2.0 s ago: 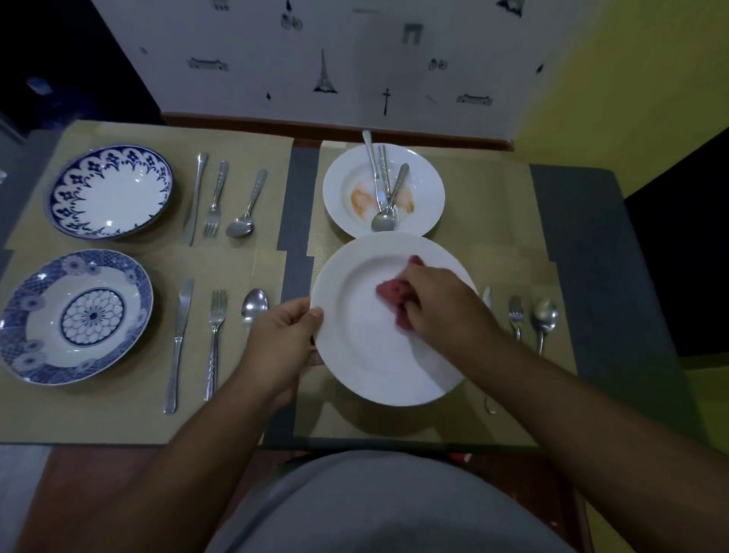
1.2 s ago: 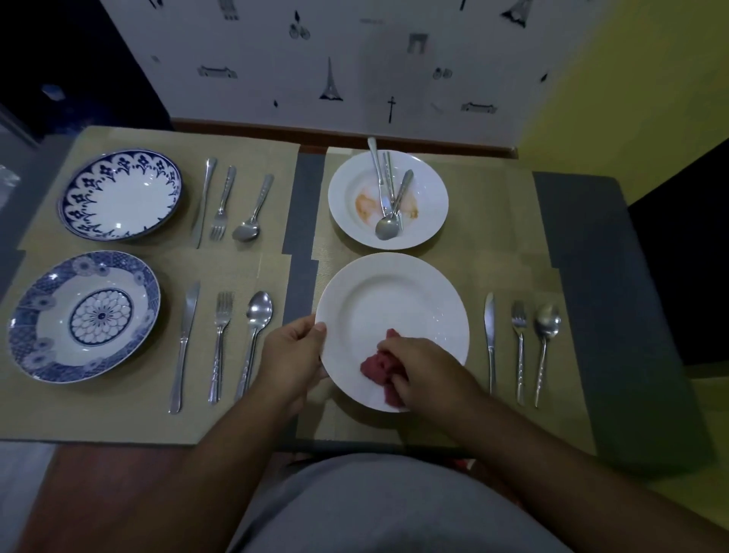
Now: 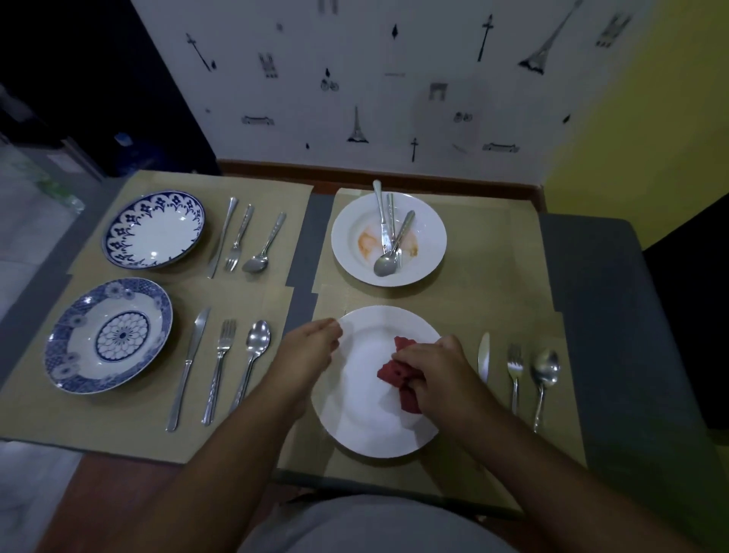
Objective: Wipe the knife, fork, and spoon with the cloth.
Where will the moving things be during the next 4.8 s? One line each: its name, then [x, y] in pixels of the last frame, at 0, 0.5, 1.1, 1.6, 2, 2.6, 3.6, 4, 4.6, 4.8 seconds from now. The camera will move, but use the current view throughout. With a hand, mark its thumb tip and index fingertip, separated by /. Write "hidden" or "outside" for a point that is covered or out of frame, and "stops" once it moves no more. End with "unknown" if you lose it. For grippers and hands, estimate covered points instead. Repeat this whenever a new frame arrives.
red cloth: [400, 373] [427, 289] [423, 253] [429, 253] [392, 233] [360, 261] [394, 247] [396, 243] [379, 229] [371, 247]
metal spoon: [394, 247] [394, 247] [400, 249] [402, 242] [379, 203] [366, 220] [370, 225] [364, 229] [370, 210] [366, 211]
left hand: [339, 326]/[341, 317] [394, 259]/[395, 259] [405, 232]/[399, 228] [401, 215]/[402, 213] [385, 210]/[389, 214] [361, 200]/[359, 203] [366, 202]/[370, 211] [358, 202]/[365, 207] [377, 214]/[376, 218] [367, 209]/[368, 213]
right hand: [396, 374]/[388, 367] [439, 295]/[428, 288] [429, 258]/[418, 246] [436, 255]/[424, 234] [405, 239]/[389, 230] [362, 261]/[354, 264] [403, 248]/[386, 231] [405, 244]/[391, 226] [384, 227]/[373, 212] [380, 242]/[367, 242]

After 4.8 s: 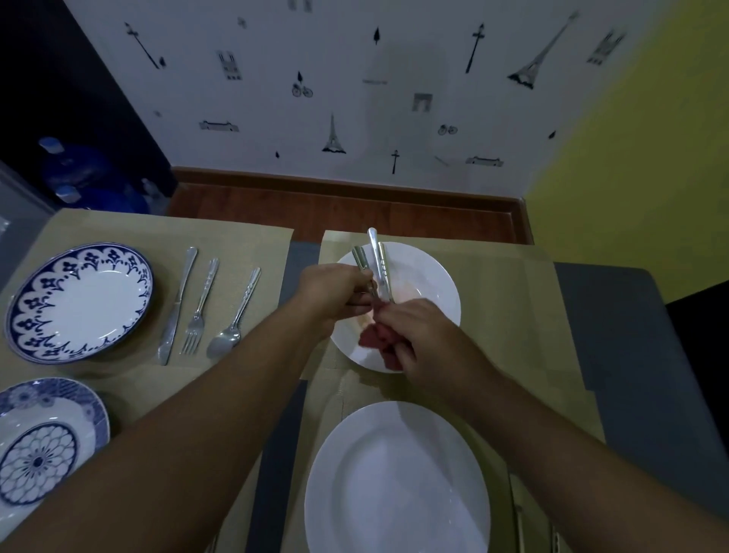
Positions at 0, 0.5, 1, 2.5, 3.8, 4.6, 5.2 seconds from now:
red cloth: [382, 340] [375, 341] [383, 355] [572, 367] [554, 361] [436, 291] [401, 303]
metal spoon: [368, 279] [363, 288] [359, 292] [532, 339] [536, 322] stops
metal table knife: [380, 269] [380, 269] [380, 269] [380, 269] [380, 269] [386, 286] [383, 276]
left hand: [369, 279]/[370, 283] [357, 273]/[358, 277] [351, 264]/[354, 267] [555, 261]/[552, 301] [510, 271]/[511, 285] [387, 266]/[388, 276] [385, 269]/[383, 266]
right hand: [394, 335]/[375, 332] [389, 343]/[371, 336] [402, 359]/[377, 345] [587, 377]/[574, 340] [564, 369]/[551, 335] [453, 292]/[434, 269] [416, 302]/[400, 267]

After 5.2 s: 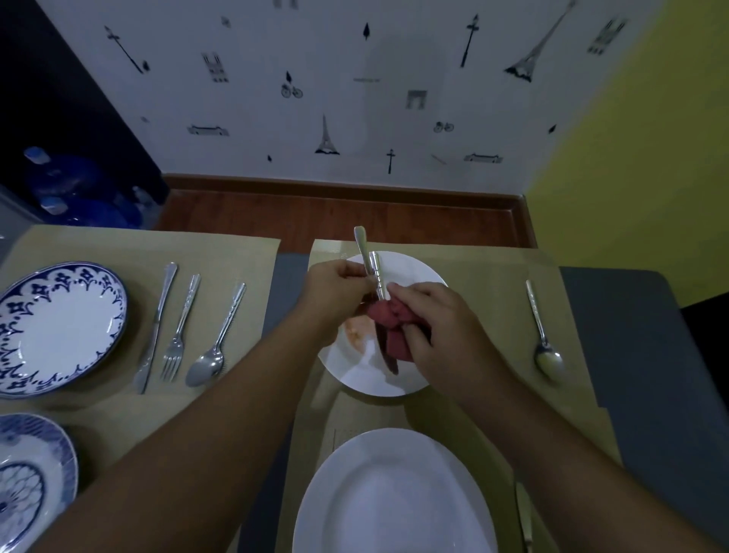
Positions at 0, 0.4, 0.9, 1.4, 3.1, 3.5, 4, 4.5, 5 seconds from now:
red cloth: [393, 323] [373, 358] [386, 367] [393, 351] [430, 360] [517, 385] [565, 399] [580, 411] [579, 425]
metal table knife: [375, 291] [370, 292] [364, 290] [360, 304] [387, 303] [472, 306] [503, 330] [502, 336] [491, 328]
left hand: [376, 284]/[374, 279] [372, 279]/[373, 286] [356, 262]/[363, 267] [356, 275]/[369, 275] [386, 271]/[387, 273] [469, 292]/[469, 285] [500, 316]/[505, 308] [496, 319]/[495, 316] [506, 408]/[505, 352]
right hand: [410, 321]/[392, 283] [392, 355]/[368, 348] [405, 371]/[382, 354] [411, 358]/[392, 326] [449, 364]/[423, 327] [537, 393]/[513, 352] [584, 408]/[561, 370] [594, 417]/[575, 377] [592, 432]/[575, 388]

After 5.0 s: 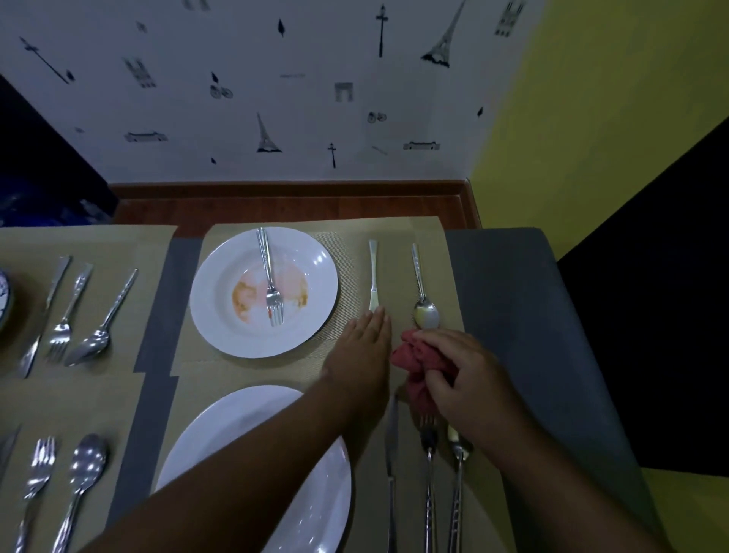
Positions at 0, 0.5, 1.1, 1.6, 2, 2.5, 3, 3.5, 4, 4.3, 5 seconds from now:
red cloth: [417, 361] [387, 358] [289, 304] [268, 287] [239, 292] [237, 319] [254, 308] [233, 291] [223, 296] [234, 324] [243, 311]
metal table knife: [374, 291] [352, 279] stops
metal fork: [270, 279] [270, 279] [271, 279] [268, 262] [246, 248] [237, 245] [236, 270] [244, 258] [247, 258] [241, 257] [230, 270]
left hand: [387, 363]/[385, 311] [366, 362]/[364, 306] [269, 257]/[262, 258] [261, 242]/[263, 246] [237, 241]/[239, 246] [225, 227]/[230, 233] [230, 240]/[238, 249] [245, 258]/[249, 260] [242, 253]/[249, 257] [227, 237]/[233, 240] [224, 238]/[244, 243]
right hand: [430, 367]/[412, 329] [402, 360]/[380, 326] [298, 317]/[284, 281] [277, 276]/[271, 256] [247, 320]/[235, 277] [238, 334]/[230, 314] [275, 322]/[259, 293] [248, 300]/[235, 268] [218, 303]/[214, 287] [245, 325]/[234, 314] [270, 322]/[244, 293]

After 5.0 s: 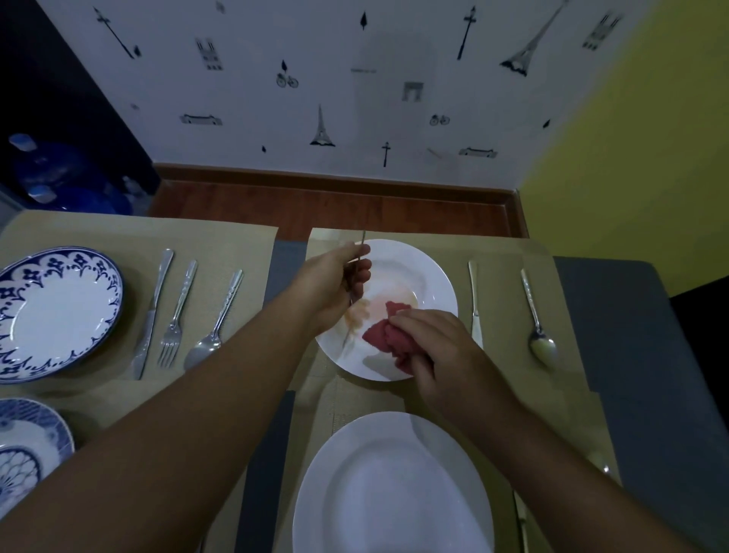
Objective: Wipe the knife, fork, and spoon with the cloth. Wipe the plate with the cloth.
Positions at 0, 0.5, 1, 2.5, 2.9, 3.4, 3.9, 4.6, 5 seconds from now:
white deep plate: [386, 309] [386, 309] [386, 309] [386, 309] [383, 311] [391, 315] [417, 361] [447, 425] [402, 429]
red cloth: [391, 336] [425, 350] [543, 381] [517, 365] [397, 310] [379, 306] [369, 380] [411, 383] [367, 409]
metal fork: [355, 285] [406, 286] [514, 312] [508, 320] stops
left hand: [358, 253]/[371, 258] [400, 264]/[405, 263] [510, 286]/[511, 282] [456, 330]/[440, 284] [324, 285]/[310, 281] [324, 295]/[336, 294] [339, 317]/[358, 325] [333, 419]/[360, 424] [275, 424]/[302, 425]
right hand: [418, 350]/[394, 318] [451, 362]/[429, 328] [571, 397]/[546, 363] [537, 377]/[519, 339] [412, 317]/[396, 280] [381, 315]/[378, 282] [369, 387]/[363, 371] [404, 404]/[400, 375] [370, 415]/[344, 400]

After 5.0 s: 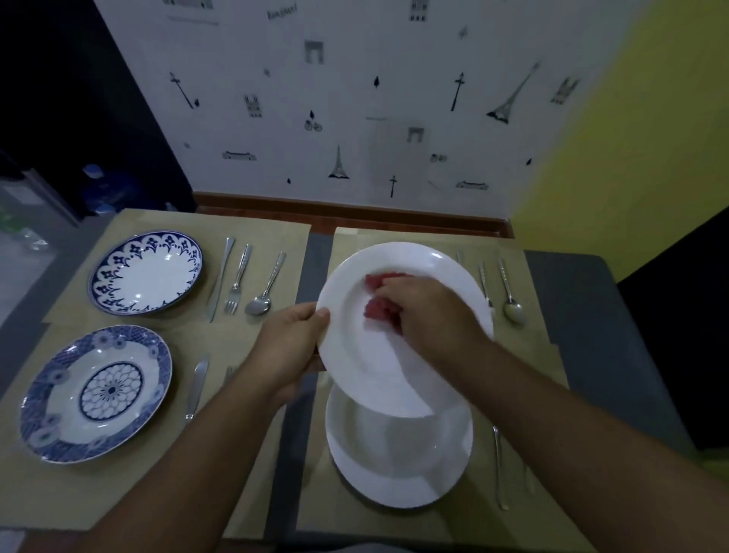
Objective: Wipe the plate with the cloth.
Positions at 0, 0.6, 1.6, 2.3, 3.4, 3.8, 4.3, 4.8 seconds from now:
white deep plate: [404, 330] [378, 349] [396, 359] [404, 345] [403, 337] [390, 291] [396, 269] [395, 271]
red cloth: [383, 301] [390, 345] [362, 378] [419, 340] [383, 373] [409, 282] [416, 272] [401, 278]
left hand: [325, 312]/[342, 315] [305, 331]/[322, 331] [324, 341]/[340, 341] [334, 328]/[349, 325] [337, 321]/[352, 320] [334, 289]/[343, 288] [351, 277]/[352, 276] [323, 266]/[344, 281]
right hand: [385, 301]/[369, 298] [386, 351]/[385, 341] [358, 404]/[352, 370] [426, 354]/[428, 333] [383, 386]/[374, 368] [421, 290]/[406, 281] [420, 283]/[415, 261] [409, 284]/[400, 270]

